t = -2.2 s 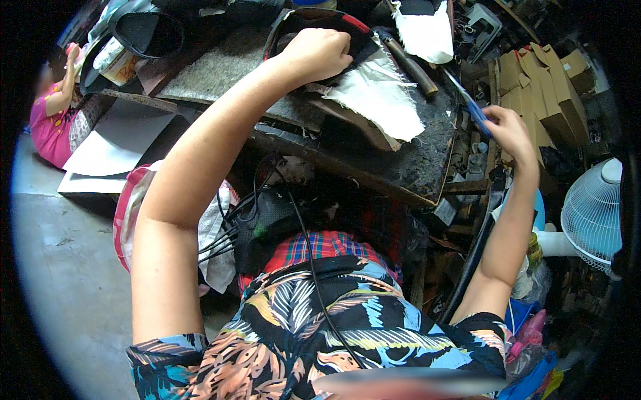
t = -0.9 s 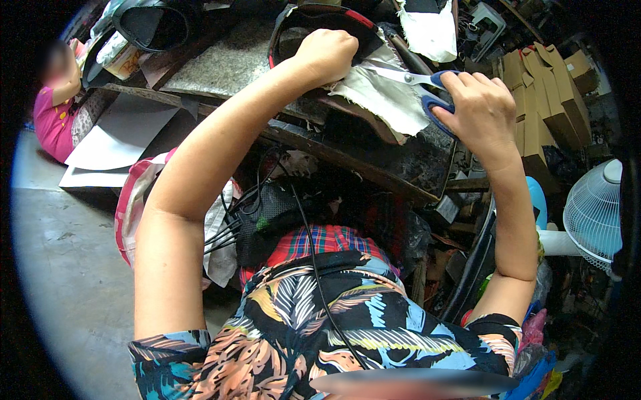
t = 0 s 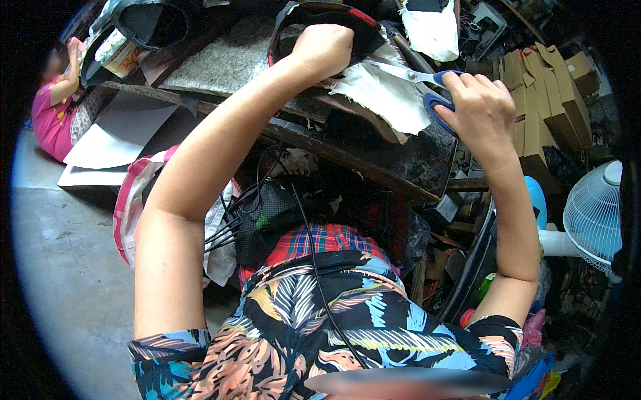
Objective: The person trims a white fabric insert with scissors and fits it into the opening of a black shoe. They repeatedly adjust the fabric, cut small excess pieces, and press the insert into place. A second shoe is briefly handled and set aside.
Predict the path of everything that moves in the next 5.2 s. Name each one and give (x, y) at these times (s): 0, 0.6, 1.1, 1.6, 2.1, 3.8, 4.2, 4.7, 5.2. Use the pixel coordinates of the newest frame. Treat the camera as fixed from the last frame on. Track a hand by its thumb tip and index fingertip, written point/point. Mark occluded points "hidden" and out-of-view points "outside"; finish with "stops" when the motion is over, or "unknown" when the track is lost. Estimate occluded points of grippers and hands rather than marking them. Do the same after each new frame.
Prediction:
blue-handled scissors: (421, 80) (484, 112) (457, 102) stops
black shoe upper with red trim: (325, 20) (333, 39) (334, 26) (332, 37) (325, 44) (317, 51) stops
frayed white fabric insert: (386, 95) (391, 91) (376, 89) (376, 99) (372, 125) (364, 123) (362, 120) (364, 113) (378, 98)
left hand: (347, 47)/(344, 44) (396, 162)/(396, 146) (343, 59)/(348, 54) (348, 66)/(352, 56) (363, 116)/(358, 60) (302, 106)/(310, 95) (294, 115)/(300, 105) (290, 95)/(301, 81) (316, 86)/(308, 80)
right hand: (441, 106)/(447, 81) (483, 118)/(494, 120) (373, 124)/(371, 81) (359, 149)/(346, 129) (379, 93)/(371, 71) (346, 90)/(336, 80) (346, 92)/(333, 81) (332, 103)/(329, 92) (329, 98)/(331, 84)

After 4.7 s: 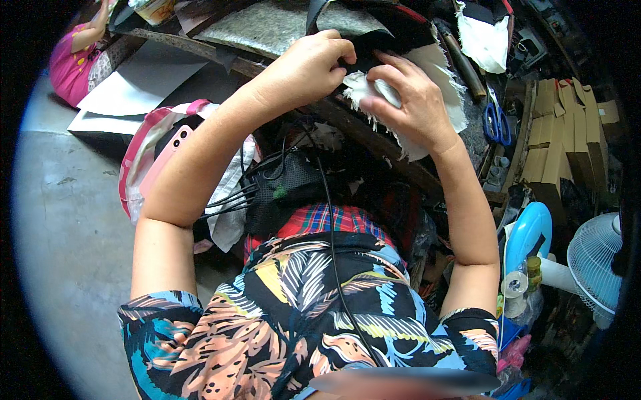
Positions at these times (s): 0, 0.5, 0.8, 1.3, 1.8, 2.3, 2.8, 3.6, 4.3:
black shoe upper with red trim: (369, 28) (371, 26) (375, 17) (378, 16) (383, 19) stops
frayed white fabric insert: (406, 102) (422, 90) (411, 80) (411, 81) (419, 77) (424, 78) (432, 84) (451, 86) (439, 98)
left hand: (336, 67)/(349, 56) (365, 64)/(357, 57) (369, 51)/(372, 31) (377, 51)/(379, 28) (392, 50)/(387, 36) (390, 43)/(392, 32) (397, 48)/(397, 46) (391, 60)/(396, 44) (395, 70)/(386, 53)
right hand: (378, 85)/(375, 74) (376, 79)/(379, 66) (402, 61)/(388, 64) (403, 58)/(391, 58) (415, 56)/(404, 56) (406, 60)/(401, 58) (405, 59)/(400, 60) (404, 73)/(401, 66) (402, 70)/(396, 65)

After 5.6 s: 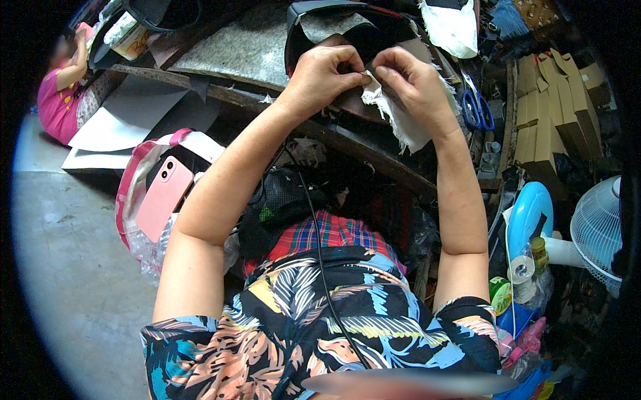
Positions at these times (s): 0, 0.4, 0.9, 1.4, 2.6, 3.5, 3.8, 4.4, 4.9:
black shoe upper with red trim: (353, 28) (351, 30) (352, 30) (354, 27) (348, 35) (346, 37) stops
frayed white fabric insert: (404, 110) (403, 110) (402, 111) (405, 106) (390, 109) (397, 96) stops
left hand: (367, 81)/(358, 71) (363, 80)/(354, 70) (363, 79)/(357, 70) (361, 68)/(351, 59) (337, 93)/(345, 81) (328, 97)/(335, 79) (336, 99)/(339, 86) (327, 93)/(341, 82) (321, 96)/(326, 89)
right hand: (379, 72)/(374, 67) (378, 79)/(368, 70) (380, 81)/(379, 73) (381, 74)/(380, 70) (367, 82)/(360, 72) (350, 107)/(353, 90) (355, 102)/(352, 88) stops

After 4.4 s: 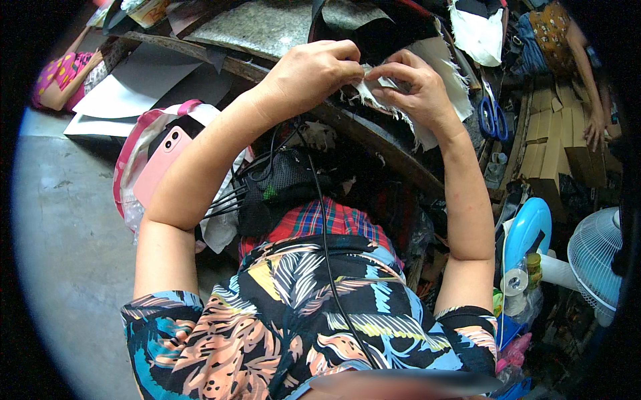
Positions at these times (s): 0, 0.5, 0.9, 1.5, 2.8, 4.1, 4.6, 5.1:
blue-handled scissors: (491, 110) (491, 110) (491, 110) (491, 110) (491, 110) (491, 110) (488, 108) (518, 113)
black shoe upper with red trim: (376, 27) (374, 29) (371, 25) (369, 24) (378, 18) (386, 18) (381, 13) (386, 16)
frayed white fabric insert: (419, 94) (416, 96) (412, 94) (413, 90) (405, 93) (411, 85) (425, 90) (425, 90)
left hand: (348, 79)/(364, 70) (343, 80)/(348, 74) (350, 61)/(355, 46) (354, 66)/(357, 44) (364, 52)/(361, 43) (363, 55)/(363, 53) (389, 61)/(385, 54) (378, 36)/(372, 29)
right hand: (378, 93)/(373, 76) (377, 92)/(374, 78) (376, 80)/(378, 65) (401, 58)/(392, 59) (400, 64)/(385, 49) (442, 120)/(436, 105) (492, 116)/(507, 107) (506, 136)/(508, 118)

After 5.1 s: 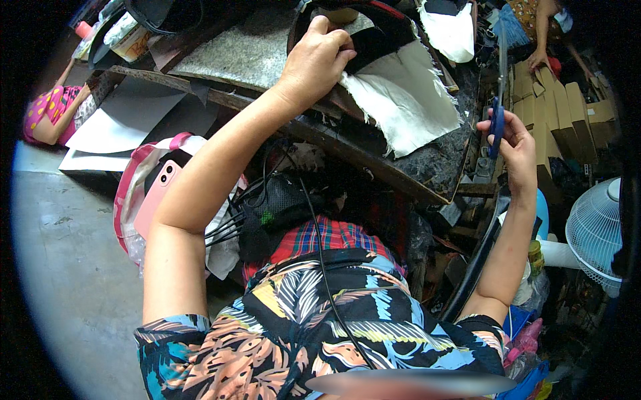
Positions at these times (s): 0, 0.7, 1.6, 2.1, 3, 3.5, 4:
blue-handled scissors: (498, 108) (444, 131) (454, 114) (469, 122) (459, 115) (454, 112) (476, 107)
black shoe upper with red trim: (359, 32) (361, 28) (339, 33) (335, 43) (335, 25) stops
frayed white fabric insert: (404, 100) (403, 97) (390, 119) (391, 125) (390, 108) stops
left hand: (353, 53)/(346, 46) (366, 50)/(369, 36) (352, 88)/(376, 30) (368, 117)/(383, 87) (366, 66)/(373, 57) (371, 53)/(368, 51) (374, 60)/(372, 53)
right hand: (489, 133)/(489, 114) (444, 139)/(457, 124) (459, 130)/(472, 117) (383, 42)/(390, 43) (395, 41)/(398, 45) (461, 135)/(472, 124) (482, 135)/(482, 117)

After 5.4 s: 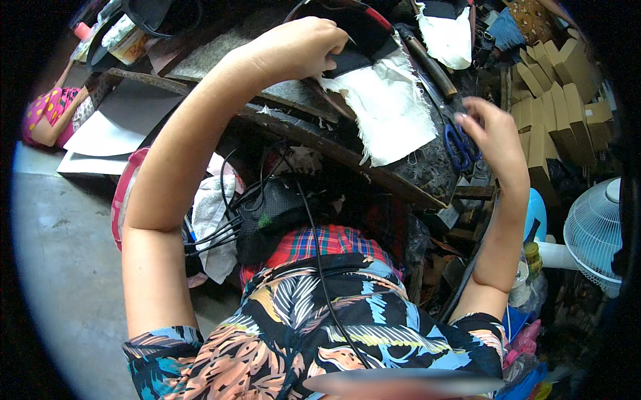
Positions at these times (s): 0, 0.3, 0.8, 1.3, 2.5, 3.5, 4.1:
blue-handled scissors: (452, 132) (452, 132) (452, 132) (452, 132) (426, 117) (455, 136) hidden
black shoe upper with red trim: (348, 32) (341, 34) (340, 37) (334, 25) (333, 27) (334, 38) (337, 30)
frayed white fabric insert: (387, 108) (401, 108) (382, 97) (384, 108) (377, 111) (374, 77) (379, 89)
left hand: (331, 61)/(332, 48) (392, 136)/(384, 90) (390, 163)/(396, 126) (366, 65)/(362, 54) (359, 56)/(360, 53) (405, 150)/(414, 137) (323, 72)/(334, 61)
right hand: (458, 115)/(463, 102) (392, 48)/(396, 45) (395, 52)/(396, 48) (458, 113)/(467, 110) (431, 105)/(425, 136) (428, 69)/(431, 54) (400, 44)/(406, 24)

